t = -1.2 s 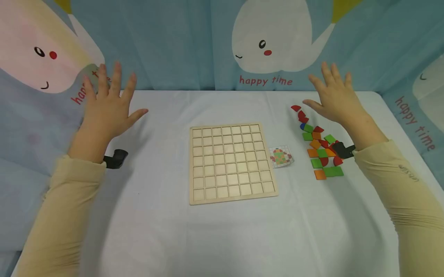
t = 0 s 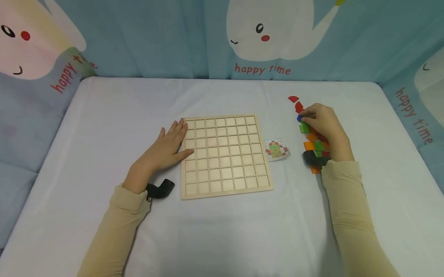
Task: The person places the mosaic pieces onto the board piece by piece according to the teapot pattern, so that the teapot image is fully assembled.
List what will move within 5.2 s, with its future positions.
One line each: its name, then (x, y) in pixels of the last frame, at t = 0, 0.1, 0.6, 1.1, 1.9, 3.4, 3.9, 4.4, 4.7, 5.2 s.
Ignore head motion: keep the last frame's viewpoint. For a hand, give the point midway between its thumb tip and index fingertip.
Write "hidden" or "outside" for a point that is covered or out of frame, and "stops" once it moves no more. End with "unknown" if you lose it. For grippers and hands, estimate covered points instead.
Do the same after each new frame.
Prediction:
blue semicircle tile: (300, 119) (299, 119) (300, 118) (302, 117) (293, 104) (228, 122) stops
right hand: (299, 118) (298, 118) (297, 117) (299, 116) (293, 100) (225, 120) (225, 120) (260, 109) (285, 114) (304, 115)

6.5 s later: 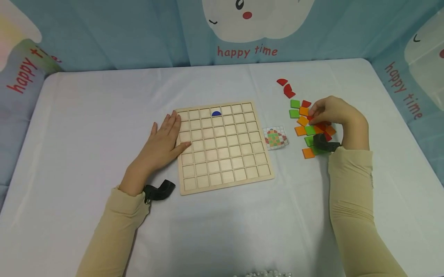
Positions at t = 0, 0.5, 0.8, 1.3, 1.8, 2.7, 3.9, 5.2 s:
red quarter-circle tile: (312, 119) (313, 116) (314, 115) (315, 116) (317, 110) (265, 102) (205, 124) (205, 128)
right hand: (306, 120) (308, 117) (309, 117) (310, 118) (310, 111) (264, 99) (202, 121) (203, 125)

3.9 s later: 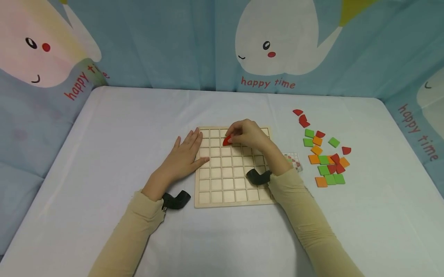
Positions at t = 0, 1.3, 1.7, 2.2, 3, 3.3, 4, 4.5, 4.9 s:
right hand: (223, 138) (224, 141) (222, 143) (223, 142) (276, 133) (298, 132) (313, 136) (315, 139) (316, 141)

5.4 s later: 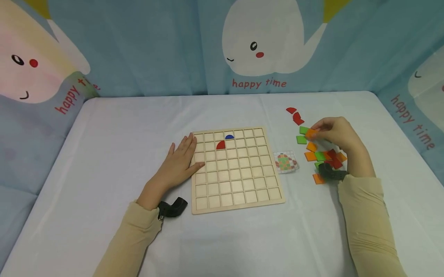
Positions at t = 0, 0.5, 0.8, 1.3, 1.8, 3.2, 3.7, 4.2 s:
orange square tile: (312, 134) (290, 131) (279, 133) (260, 138) (234, 139) (230, 142) stops
right hand: (309, 133) (288, 129) (278, 132) (258, 137) (231, 137) (246, 134) (288, 131) (320, 124)

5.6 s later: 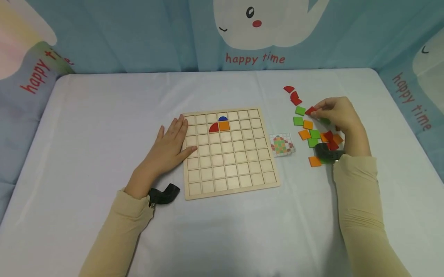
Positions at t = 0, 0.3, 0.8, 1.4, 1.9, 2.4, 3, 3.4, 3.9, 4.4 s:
red quarter-circle tile: (311, 111) (309, 105) (294, 107) (271, 111) (238, 114) (238, 122) (235, 125) stops
right hand: (310, 110) (308, 105) (293, 106) (266, 109) (236, 111) (232, 117) (231, 122) (233, 121) (274, 113) (296, 109)

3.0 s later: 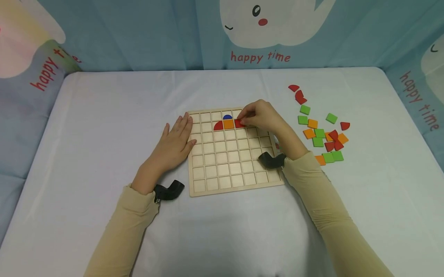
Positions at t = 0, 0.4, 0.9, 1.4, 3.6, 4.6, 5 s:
green square tile: (303, 120) (303, 120) (303, 120) (303, 120) (300, 118) (240, 128) (222, 133)
right hand: (235, 120) (238, 119) (278, 112) (300, 108) (298, 117) (239, 125) (218, 130)

